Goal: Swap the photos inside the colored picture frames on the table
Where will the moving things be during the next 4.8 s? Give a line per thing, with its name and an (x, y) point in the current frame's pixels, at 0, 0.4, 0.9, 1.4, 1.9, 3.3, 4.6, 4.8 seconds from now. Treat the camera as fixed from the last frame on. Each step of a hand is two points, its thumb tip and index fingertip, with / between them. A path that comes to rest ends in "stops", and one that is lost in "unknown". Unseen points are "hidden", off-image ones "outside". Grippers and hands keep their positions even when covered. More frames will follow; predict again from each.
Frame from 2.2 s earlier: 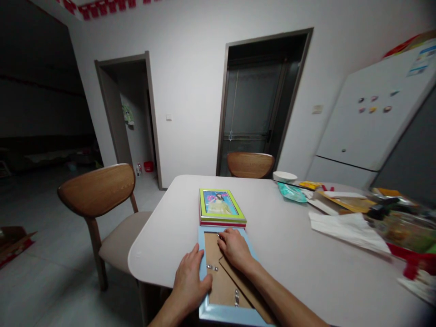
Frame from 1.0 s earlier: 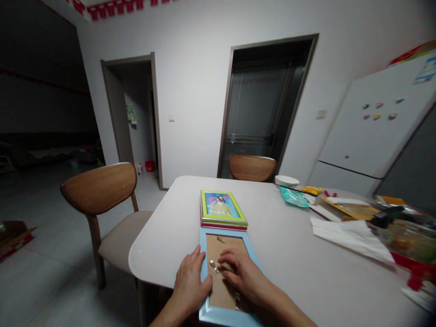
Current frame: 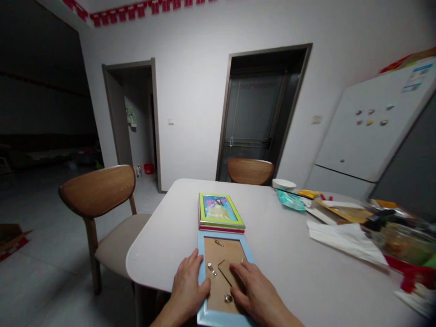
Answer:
light blue picture frame: (228, 277) (228, 277) (231, 277) (233, 269) (233, 275) (229, 278) stops
brown backing board of the blue frame: (226, 273) (213, 260) (175, 258) (169, 259) stops
pink photo with beige backing sheet: hidden hidden (231, 275) (229, 267) (197, 259) (218, 239) (234, 274) (238, 277)
left hand: (205, 279)/(202, 255) (200, 250)/(201, 253) (164, 246)/(161, 252) (234, 304)/(226, 260) (185, 267)/(185, 247) (193, 249)/(198, 244) (222, 325)/(221, 285) outside/(221, 286)
right hand: (236, 288)/(229, 268) (223, 270)/(218, 256) (255, 270)/(252, 254) (251, 249)/(252, 234) (259, 265)/(257, 249) (227, 260)/(219, 260) (247, 259)/(236, 247) (248, 262)/(238, 249)

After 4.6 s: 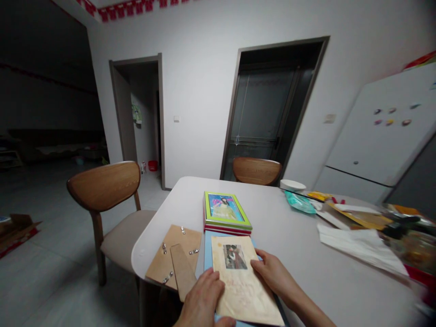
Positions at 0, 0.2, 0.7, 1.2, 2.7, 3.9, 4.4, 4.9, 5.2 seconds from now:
brown backing board of the blue frame: (176, 258) (176, 258) (176, 258) (176, 258) (206, 264) (231, 275) (232, 273) stops
left hand: outside/(227, 287) outside/(228, 288) outside/(236, 298) outside/(225, 291) (211, 302)/(204, 266) outside/(227, 291) outside/(225, 293) outside/(225, 298) outside/(224, 299)
right hand: (255, 262)/(243, 249) (256, 264)/(245, 251) (249, 262)/(251, 259) (248, 261)/(251, 260) (232, 294)/(215, 267) (248, 268)/(242, 265) (249, 269)/(241, 266) (241, 321)/(228, 304) (241, 318)/(229, 309)

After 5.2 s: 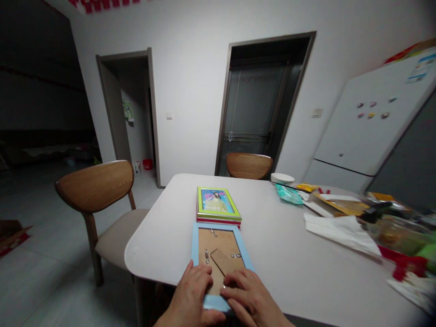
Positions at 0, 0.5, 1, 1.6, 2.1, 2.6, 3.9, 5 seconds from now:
light blue picture frame: (223, 263) (223, 263) (223, 263) (223, 263) (223, 263) (223, 263) (265, 251) (300, 256)
pink photo with beige backing sheet: hidden hidden hidden hidden hidden hidden (265, 249) (299, 255)
left hand: (222, 326)/(215, 288) outside/(215, 289) (224, 326)/(214, 295) outside/(213, 298) (225, 326)/(212, 298) (224, 318)/(217, 293) (250, 286)/(247, 263) (211, 224)/(213, 214)
right hand: (229, 304)/(219, 296) (225, 291)/(221, 297) (215, 258)/(211, 263) (207, 258)/(208, 271) (211, 239)/(210, 240) (213, 228)/(216, 232) (281, 244)/(282, 234) (240, 212)/(240, 210)

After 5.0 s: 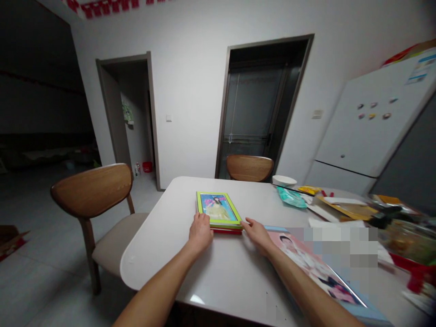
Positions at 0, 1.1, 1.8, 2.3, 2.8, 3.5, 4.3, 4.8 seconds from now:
lime green picture frame: (218, 209) (222, 285) (213, 285) stops
left hand: (211, 231)/(213, 221) (199, 275)/(195, 248) (196, 285)/(193, 257) (195, 283)/(193, 258) (195, 284)/(196, 259) stops
right hand: (242, 218)/(241, 216) (203, 326)/(188, 301) (238, 264)/(234, 269) (216, 264)/(213, 266) (202, 263)/(202, 268) (213, 242)/(210, 243) (227, 308)/(219, 307) (228, 292)/(222, 275)

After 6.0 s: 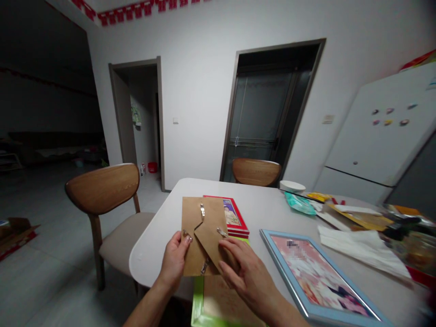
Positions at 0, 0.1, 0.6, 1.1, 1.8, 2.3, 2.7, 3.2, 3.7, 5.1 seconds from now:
lime green picture frame: (226, 289) (226, 289) (230, 281) (228, 279) (235, 280) (240, 276) (237, 272) (236, 276) (234, 281) (234, 281)
brown backing board of the green frame: (205, 236) (196, 241) (179, 261) (180, 260) (179, 262) (175, 258) stops
yellow dress photo with beige backing sheet: (225, 296) (225, 296) (230, 278) (228, 277) (235, 278) (238, 273) (232, 264) (203, 252) (219, 255) (235, 274)
left hand: (192, 236)/(194, 235) (185, 238)/(186, 239) (166, 250)/(165, 254) (170, 259)/(171, 246) (193, 280)/(199, 263) (207, 286)/(213, 273) (234, 302)/(238, 269) (193, 265)/(189, 245) (207, 279)/(210, 257) (219, 322)/(220, 286)
right hand: (224, 261)/(220, 244) (229, 262)/(226, 245) (247, 278)/(244, 259) (251, 274)/(246, 260) (263, 272)/(258, 250) (261, 260)/(258, 240) (254, 254)/(255, 235) (261, 270)/(257, 250) (246, 260)/(243, 249) (249, 266)/(235, 248)

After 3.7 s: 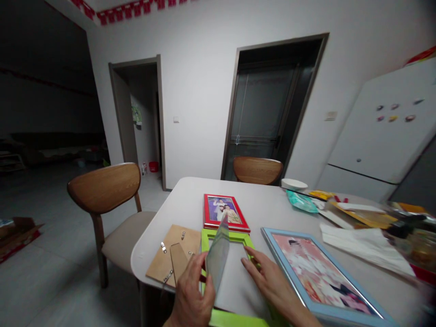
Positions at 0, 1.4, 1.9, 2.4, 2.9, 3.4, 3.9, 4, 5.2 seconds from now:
lime green picture frame: (234, 275) (234, 275) (234, 275) (234, 275) (234, 275) (234, 275) (234, 275) (234, 275) (219, 262)
brown backing board of the green frame: (176, 257) (176, 257) (176, 257) (176, 257) (175, 260) (176, 256) (236, 276) (234, 276) (219, 259)
yellow dress photo with beige backing sheet: (219, 253) (235, 272) (238, 273) (233, 275) (236, 275) (236, 275) hidden hidden hidden
left hand: (207, 278)/(211, 256) (220, 320)/(221, 284) outside/(220, 279) (204, 313)/(209, 272) (163, 298)/(172, 263) (172, 280)/(171, 254) (237, 323)/(234, 287) (232, 320)/(231, 289) (217, 315)/(213, 290)
right hand: (247, 258)/(243, 247) (250, 264)/(236, 247) (250, 265)/(234, 251) (247, 265)/(249, 267) (205, 285)/(203, 259) (189, 283)/(182, 263) (273, 305)/(259, 284) (269, 309)/(253, 285) (234, 261)/(231, 255)

